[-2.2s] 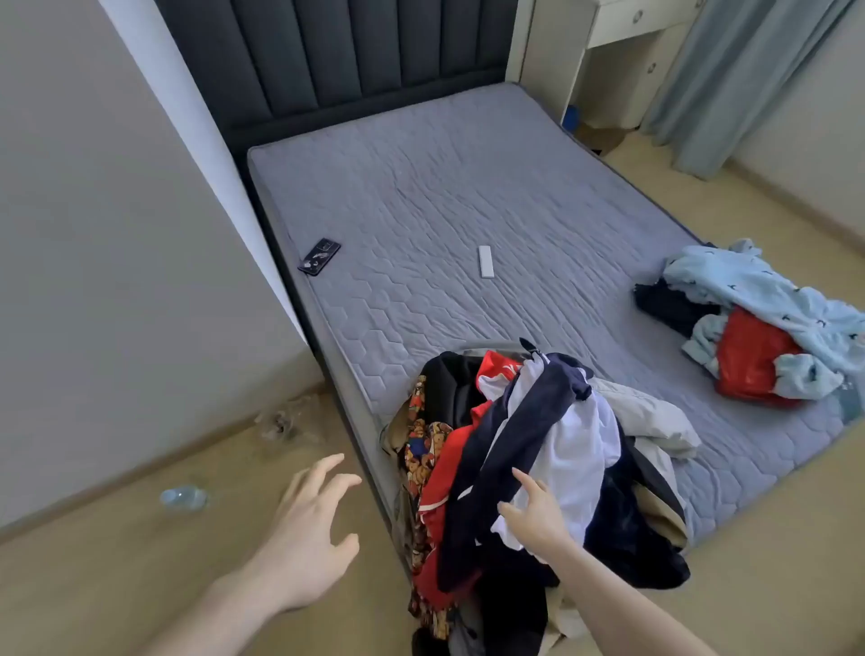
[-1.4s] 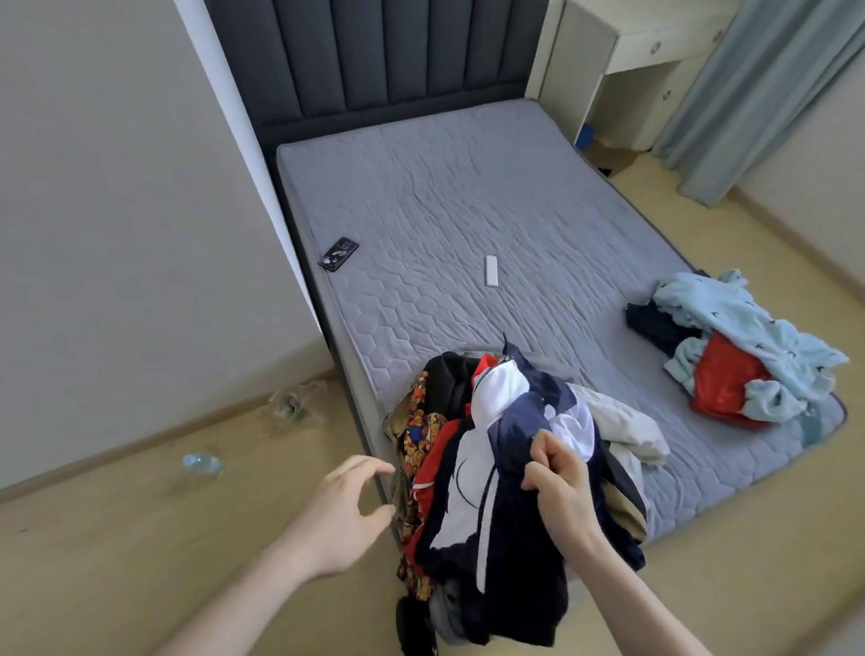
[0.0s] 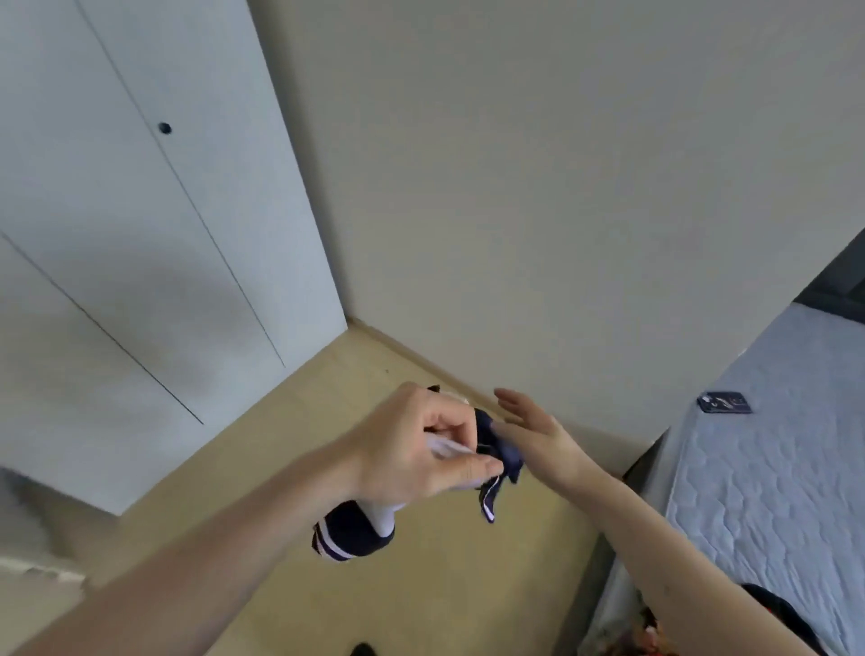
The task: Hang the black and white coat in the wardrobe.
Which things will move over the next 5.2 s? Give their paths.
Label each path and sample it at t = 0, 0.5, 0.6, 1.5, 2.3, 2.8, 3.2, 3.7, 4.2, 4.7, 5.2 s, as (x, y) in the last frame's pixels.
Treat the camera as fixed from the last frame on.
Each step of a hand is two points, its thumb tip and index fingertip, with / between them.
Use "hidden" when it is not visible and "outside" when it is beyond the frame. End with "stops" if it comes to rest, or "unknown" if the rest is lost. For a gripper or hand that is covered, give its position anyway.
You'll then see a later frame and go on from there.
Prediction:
black and white coat: (406, 500) (213, 481) (191, 462) (136, 263) (13, 257) outside outside (40, 232) (42, 257) (53, 272) (90, 289)
white wardrobe door, left-hinged: (68, 392) (68, 392) (68, 392) (68, 392) (68, 392) (68, 392) outside outside outside outside outside
white wardrobe door, right-hinged: (115, 230) (115, 230) (115, 230) (115, 230) (115, 230) (115, 230) (115, 230) (115, 230) outside outside (21, 91)
left hand: (495, 459)/(454, 466) (182, 399)/(125, 418) (144, 410)/(94, 428) (106, 289)/(109, 292) outside outside outside outside outside outside outside
right hand: (489, 428)/(486, 394) (286, 401)/(283, 411) (249, 374)/(241, 385) (163, 218)/(145, 220) (92, 227)/(87, 214) (12, 201)/(19, 215) outside/(14, 210) outside outside (4, 201)/outside (57, 219)/(42, 195)

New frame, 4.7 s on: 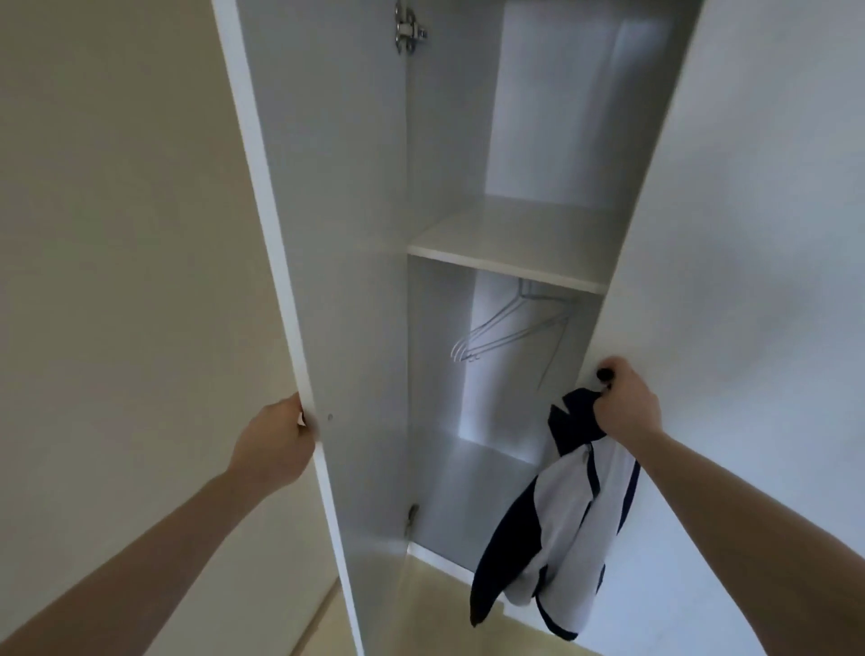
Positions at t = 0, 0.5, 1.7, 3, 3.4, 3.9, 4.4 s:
black and white coat: (565, 521) outside outside outside outside outside outside
white wardrobe door, left-hinged: (345, 311) (320, 313) (329, 302) stops
white wardrobe door, right-hinged: (743, 325) (818, 374) outside outside stops
left hand: (298, 420)/(311, 418) (272, 463)/(256, 423) outside (573, 626)/(588, 636) outside outside outside
right hand: (610, 402)/(599, 373) (640, 503)/(661, 480) outside outside outside outside (644, 617)/outside

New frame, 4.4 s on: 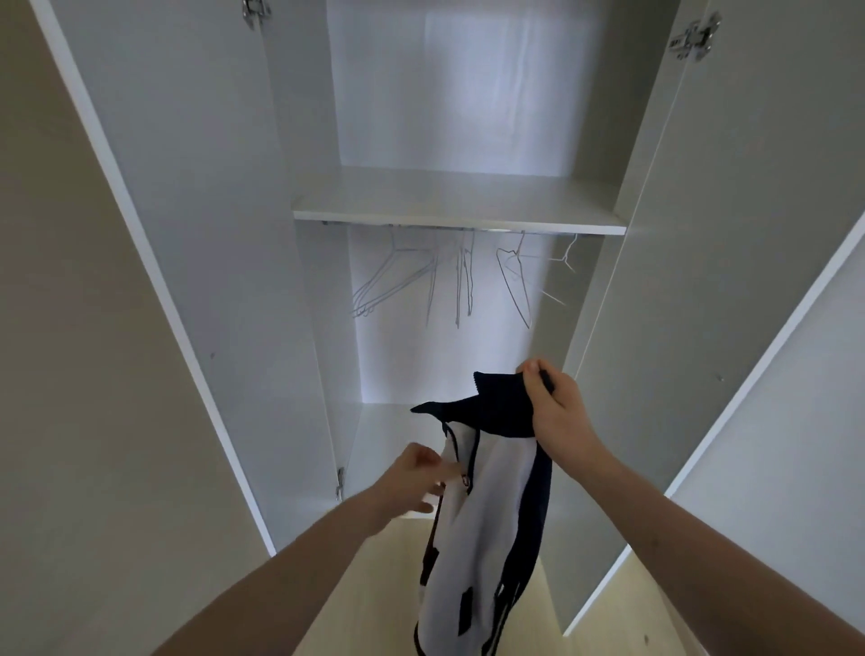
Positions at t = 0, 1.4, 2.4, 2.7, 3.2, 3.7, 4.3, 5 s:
black and white coat: (487, 514) (451, 337) (432, 372) (394, 417) (352, 462) (351, 456) (378, 429) (360, 374)
pink hanger: (514, 280) (518, 284) (507, 299) (499, 367) (451, 405) (452, 404) (439, 372) (459, 334)
left hand: (462, 462)/(445, 465) (421, 293)/(422, 297) (404, 317)/(402, 323) (375, 347)/(374, 354) (332, 372)/(329, 379) (330, 361)/(325, 370) (416, 333)/(404, 342) (391, 278)/(376, 291)
right hand: (526, 362)/(519, 391) (524, 298)/(542, 294) (527, 321)/(517, 323) (528, 385)/(522, 398) (515, 431)/(516, 455) (532, 419)/(532, 446) (483, 397)/(507, 430) (529, 392)/(508, 396)

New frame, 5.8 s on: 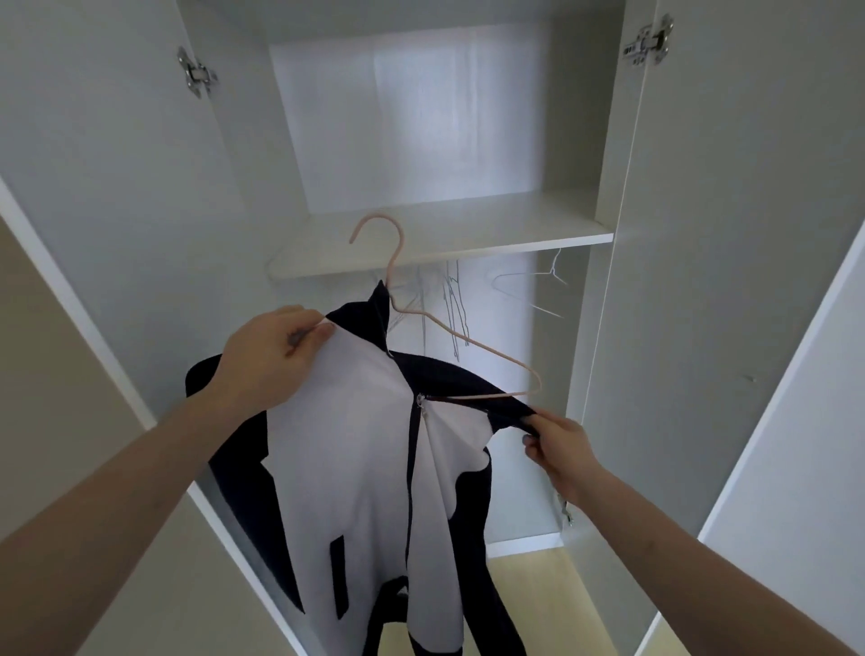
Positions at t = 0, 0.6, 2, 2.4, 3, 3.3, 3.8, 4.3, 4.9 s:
black and white coat: (378, 480) (401, 452) (404, 467) (415, 454) (416, 472) (408, 465) (432, 445) (424, 459) (380, 484)
pink hanger: (412, 325) (422, 330) (392, 330) (397, 364) (370, 285) (349, 287) (334, 270) (359, 282) (344, 301)
left hand: (325, 322)/(305, 348) (341, 339)/(319, 359) (350, 336)/(353, 347) (364, 363)/(360, 383) (391, 346)/(380, 376) (381, 348)/(361, 384) (382, 327)/(399, 346) (400, 344)/(417, 359) (372, 371)/(350, 357)
right hand: (523, 423)/(508, 414) (579, 393)/(567, 379) (552, 338)/(539, 343) (554, 278)/(551, 280) (426, 324)/(408, 313) (476, 348)/(464, 332) (442, 442)/(453, 438) (440, 408)/(454, 415) (438, 405)/(431, 422)

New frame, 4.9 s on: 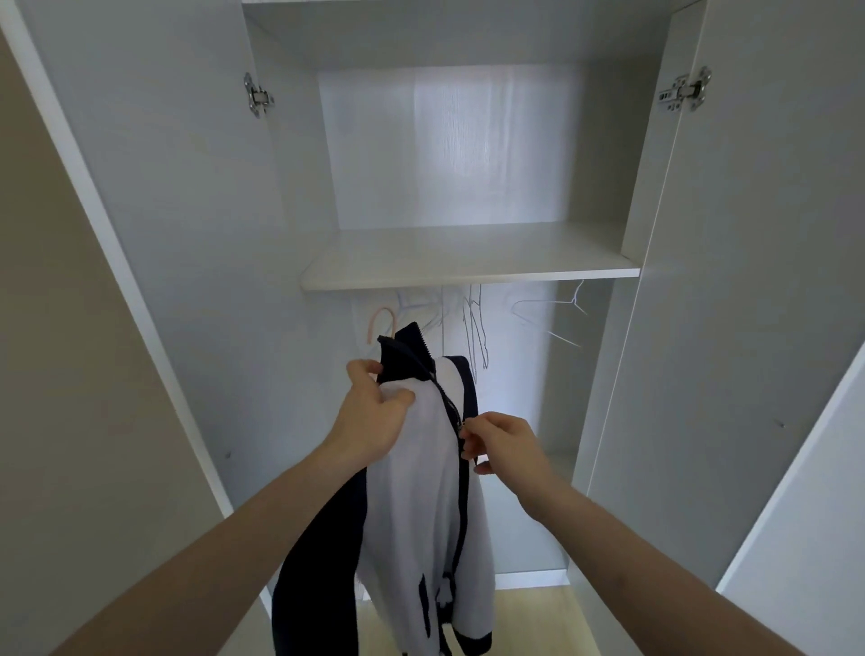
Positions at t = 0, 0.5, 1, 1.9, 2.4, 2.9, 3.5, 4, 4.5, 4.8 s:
black and white coat: (406, 500) (413, 514) (426, 521) (428, 511) (427, 497) (522, 495) (558, 400) (536, 343) (524, 345) (522, 352)
pink hanger: (383, 318) (379, 325) (424, 353) (404, 365) (376, 339) (495, 356) (546, 301) hidden hidden hidden
left hand: (404, 387)/(384, 372) (440, 460)/(427, 434) (450, 457)/(437, 465) (435, 490)/(418, 479) (391, 449)/(378, 448) (406, 406)/(405, 403) (452, 298)/(456, 275) (473, 267)/(456, 261) stops
right hand: (466, 426)/(460, 443) (453, 418)/(442, 434) (473, 413)/(459, 424) (487, 401)/(480, 419) (499, 430)/(533, 453) (584, 456)/(600, 486) (576, 378)/(578, 390) (550, 333)/(546, 343) (532, 320)/(530, 326) (527, 341)/(525, 344)

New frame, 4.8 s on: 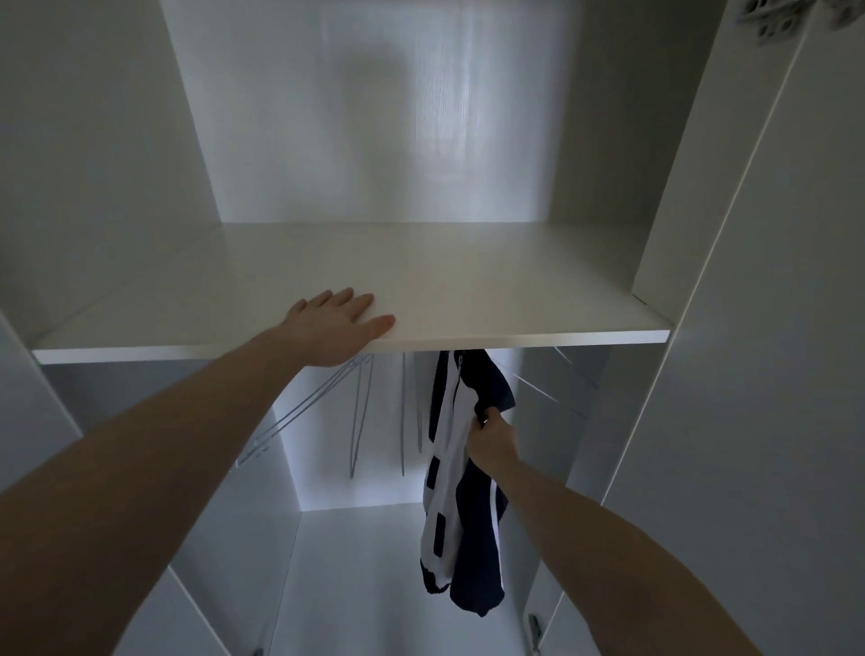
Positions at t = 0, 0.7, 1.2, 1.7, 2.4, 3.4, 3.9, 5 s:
black and white coat: (462, 480) (453, 453) (453, 453) (453, 453) (453, 453) (453, 453) (453, 453) hidden
white wire hanger: (554, 380) (554, 380) (529, 380) (533, 384) hidden (549, 460) outside hidden
left hand: (388, 320)/(369, 297) (388, 317)/(367, 297) (387, 317)/(371, 292) (387, 315)/(370, 292) (385, 316)/(370, 291) (383, 318)/(372, 303) (431, 486)/(451, 441) unknown
right hand: (480, 421)/(478, 422) (545, 392)/(571, 370) (553, 383)/(576, 372) (543, 361)/(540, 367) (524, 351)/(519, 353) (573, 486)/(568, 468) outside unknown

